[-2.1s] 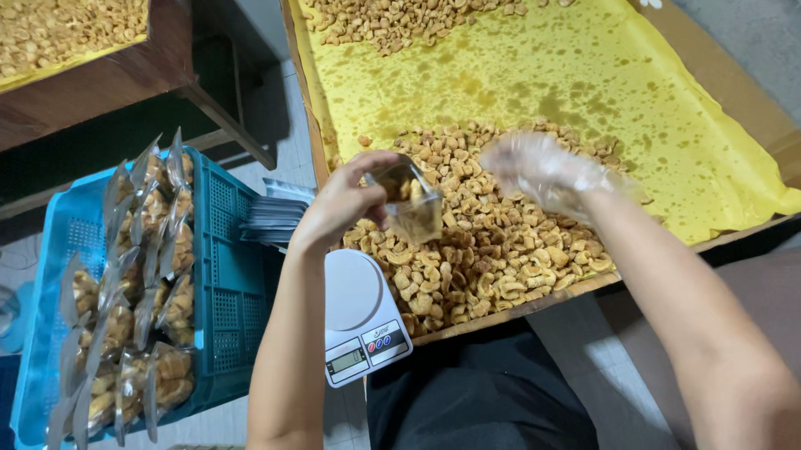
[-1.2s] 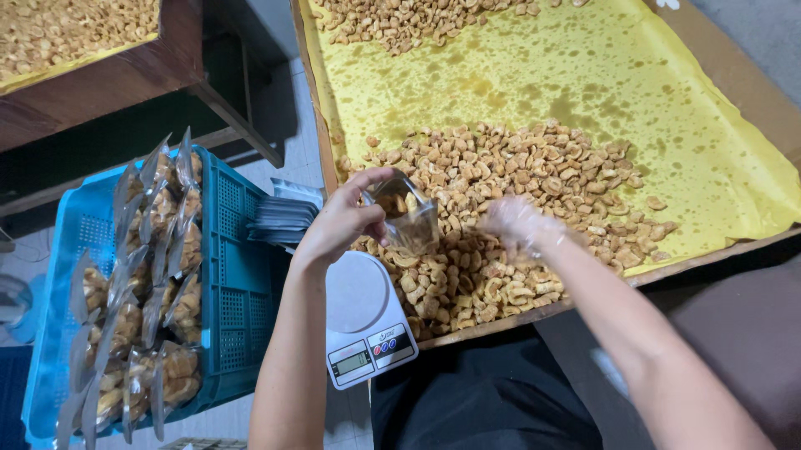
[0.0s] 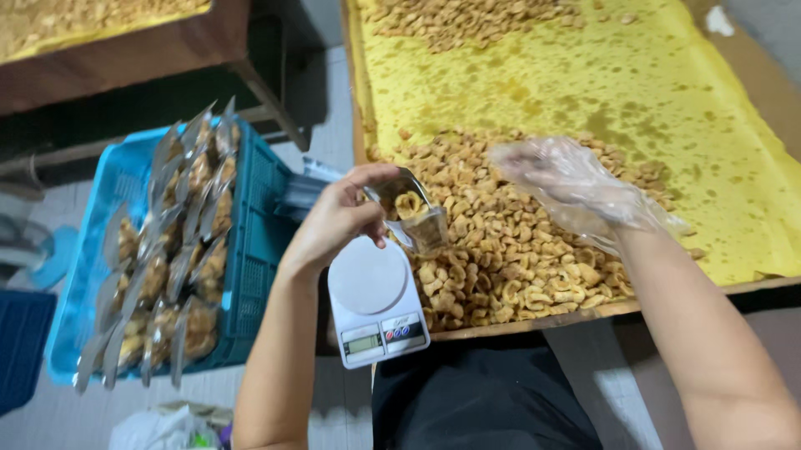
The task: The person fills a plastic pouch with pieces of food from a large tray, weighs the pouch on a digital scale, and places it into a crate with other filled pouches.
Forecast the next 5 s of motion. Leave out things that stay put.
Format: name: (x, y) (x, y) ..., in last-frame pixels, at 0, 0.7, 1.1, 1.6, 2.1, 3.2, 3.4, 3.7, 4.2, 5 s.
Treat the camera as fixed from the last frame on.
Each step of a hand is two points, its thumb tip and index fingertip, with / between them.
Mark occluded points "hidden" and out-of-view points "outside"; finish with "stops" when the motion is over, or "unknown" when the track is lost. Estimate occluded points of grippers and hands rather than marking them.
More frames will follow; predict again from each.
clear and silver stand-up pouch: (413, 211) (335, 262) (333, 259) (343, 270) (380, 191) (424, 140) (423, 160) (425, 172) (423, 356) (428, 372)
left hand: (379, 216)/(398, 174) (299, 267)/(299, 237) (260, 329)/(211, 289) (324, 298)/(306, 247) (329, 148)/(307, 160) (344, 150)/(309, 50) (390, 150)/(359, 59) (397, 144)/(386, 141) (411, 273)/(394, 274) (402, 305)/(406, 278)
right hand: (504, 176)/(500, 162) (505, 255)/(502, 238) (515, 245)/(515, 230) (492, 266)/(495, 237) (451, 264)/(434, 260) (472, 202)/(444, 189) (473, 212)/(445, 198) (468, 220)/(440, 209) (417, 281)/(410, 261) (434, 296)/(420, 285)

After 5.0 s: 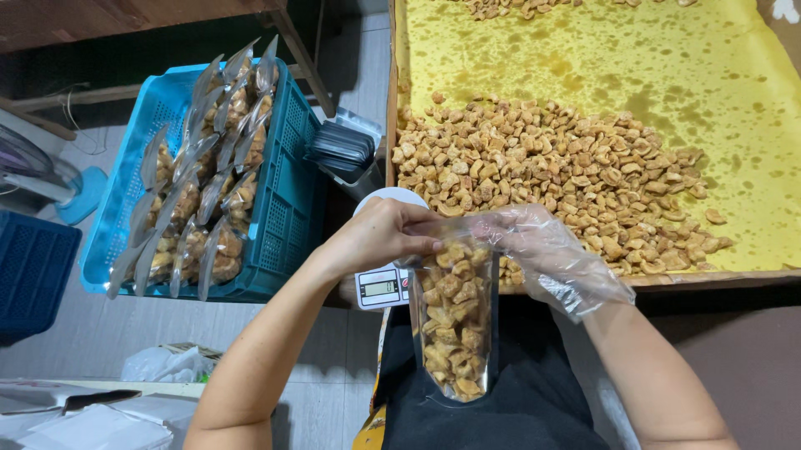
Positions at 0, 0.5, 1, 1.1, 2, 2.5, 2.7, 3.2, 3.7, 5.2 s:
clear and silver stand-up pouch: (454, 312) (449, 316) (452, 312) (458, 307) (135, 53) (116, 98) (154, 116) (174, 124) hidden hidden
left hand: (439, 244)/(443, 222) (465, 242)/(462, 229) (387, 254)/(382, 249) (374, 240)/(365, 238) (62, 60)/outside (75, 108)/(64, 69) (128, 130)/(118, 97) (169, 136)/(146, 115) (314, 162)/(310, 183) (492, 186)/(486, 192)
right hand: (472, 237)/(456, 229) (477, 239)/(476, 237) (484, 239)/(478, 231) (484, 239)/(480, 232) outside (110, 63)/(92, 55) (155, 90)/(139, 85) (197, 101)/(177, 97) (364, 105)/(359, 100) (515, 148)/(533, 109)

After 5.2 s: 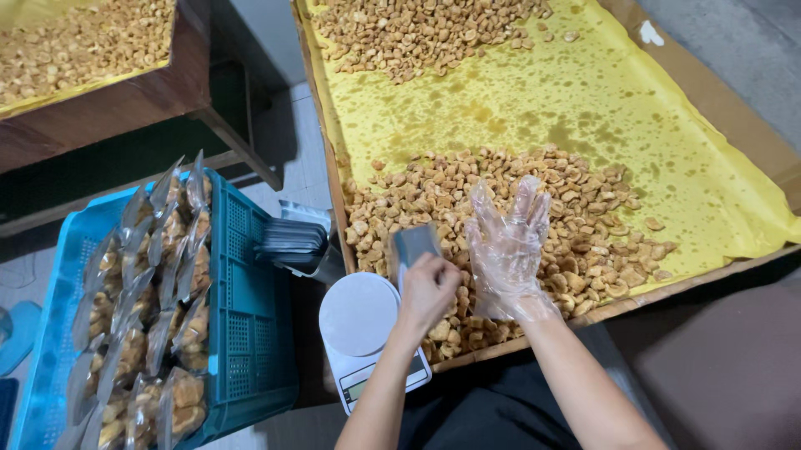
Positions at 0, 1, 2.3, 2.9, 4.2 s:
clear and silver stand-up pouch: (414, 250) (418, 208) (441, 224) (430, 234) (444, 253)
left hand: (455, 265)/(450, 268) (418, 258)/(441, 225) (452, 263)/(458, 255) (431, 269)/(420, 224) (396, 246)/(393, 251)
right hand: (467, 221)/(476, 186) (482, 236)/(480, 223) (460, 250)/(463, 252) (456, 241)/(454, 245) (502, 277)/(482, 257)

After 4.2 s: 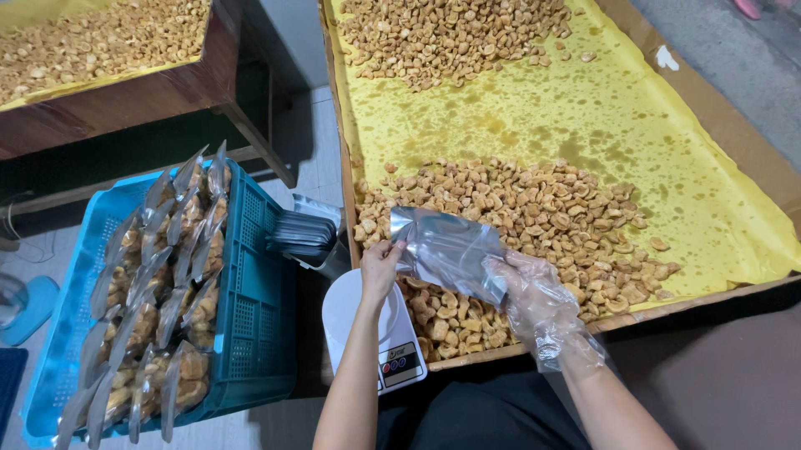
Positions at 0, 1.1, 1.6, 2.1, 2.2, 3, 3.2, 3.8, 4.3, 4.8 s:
clear and silver stand-up pouch: (448, 254) (456, 235) (375, 187) (376, 205) (381, 203) (459, 214) (473, 210) (467, 212) (426, 188) (416, 205)
left hand: (402, 245)/(398, 250) (442, 251)/(447, 244) (354, 200)/(365, 164) (348, 220)/(353, 185) (356, 216)/(361, 181) (447, 216)/(449, 182) (464, 205)/(460, 177) (467, 204)/(459, 175) (408, 190)/(409, 154) (397, 204)/(398, 175)
right hand: (503, 279)/(485, 258) (459, 254)/(450, 217) (452, 171)/(460, 143) (437, 236)/(424, 218) (452, 242)/(429, 226) (490, 151)/(481, 135) (487, 152)/(473, 129) (440, 156)/(472, 170) (471, 251)/(477, 216) (474, 292)/(455, 235)

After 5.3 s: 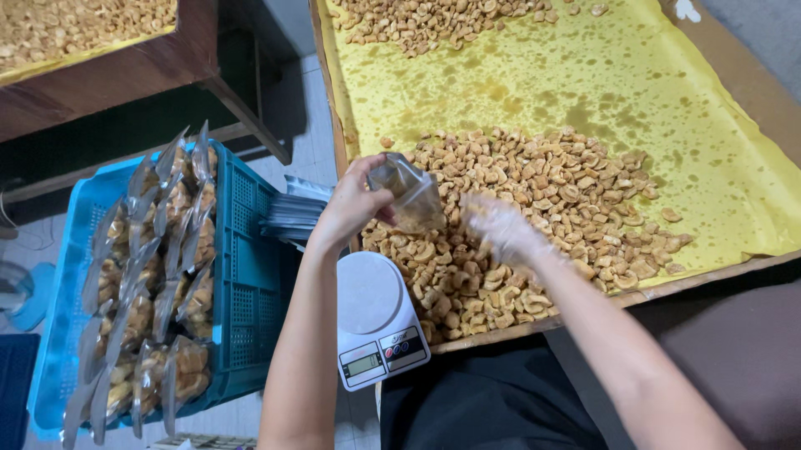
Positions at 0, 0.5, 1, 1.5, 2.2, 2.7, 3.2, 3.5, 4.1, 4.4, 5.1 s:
clear and silver stand-up pouch: (408, 194) (457, 195) (457, 194) (459, 203) (428, 216) (420, 219) (422, 218) (433, 207) (452, 200) (446, 201) (422, 215)
left hand: (387, 195)/(385, 159) (447, 181)/(445, 153) (447, 176)/(445, 156) (445, 184)/(446, 158) (408, 214)/(420, 181) (399, 221)/(410, 189) (400, 220)/(410, 185) (415, 200)/(420, 163) (430, 173)/(438, 146) (429, 173)/(438, 150) (398, 205)/(410, 176)
right hand: (457, 223)/(460, 203) (457, 117)/(452, 114) (439, 125)/(425, 112) (449, 96)/(437, 113) (507, 203)/(508, 180) (482, 244)/(489, 206) (499, 222)/(497, 220) (475, 167)/(469, 151) (401, 107)/(418, 109) (419, 124)/(417, 131) (485, 234)/(499, 215)

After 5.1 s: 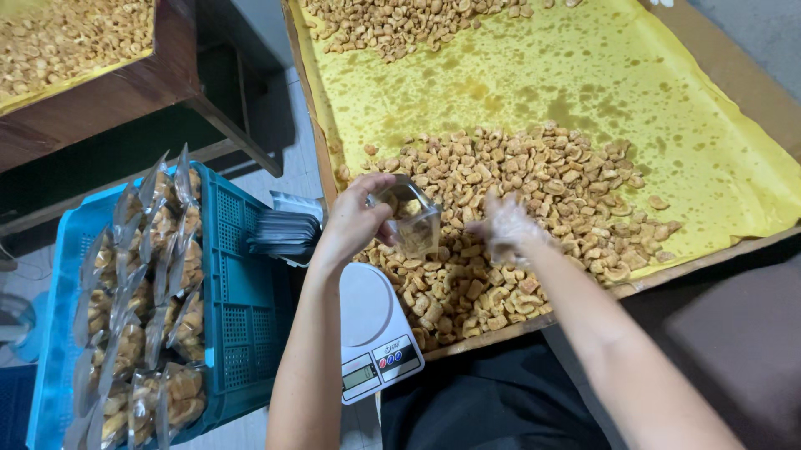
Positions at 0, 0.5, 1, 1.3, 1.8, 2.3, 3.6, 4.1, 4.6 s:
clear and silver stand-up pouch: (409, 217) (406, 216) (436, 213) (437, 216) (436, 232) (408, 215) (412, 225) (388, 241) (317, 308)
left hand: (385, 209)/(395, 180) (385, 214)/(394, 181) (412, 203)/(421, 173) (412, 200)/(424, 174) (411, 220)/(422, 189) (386, 224)/(401, 189) (385, 223)/(402, 191) (358, 241)/(369, 207) (280, 313)/(281, 271)
right hand: (477, 232)/(490, 212) (466, 242)/(460, 237) (434, 194)/(423, 180) (416, 184)/(410, 165) (400, 202)/(398, 187) (487, 174)/(488, 176) (468, 171)/(461, 155) (458, 235)/(454, 219) (460, 275)/(457, 260)

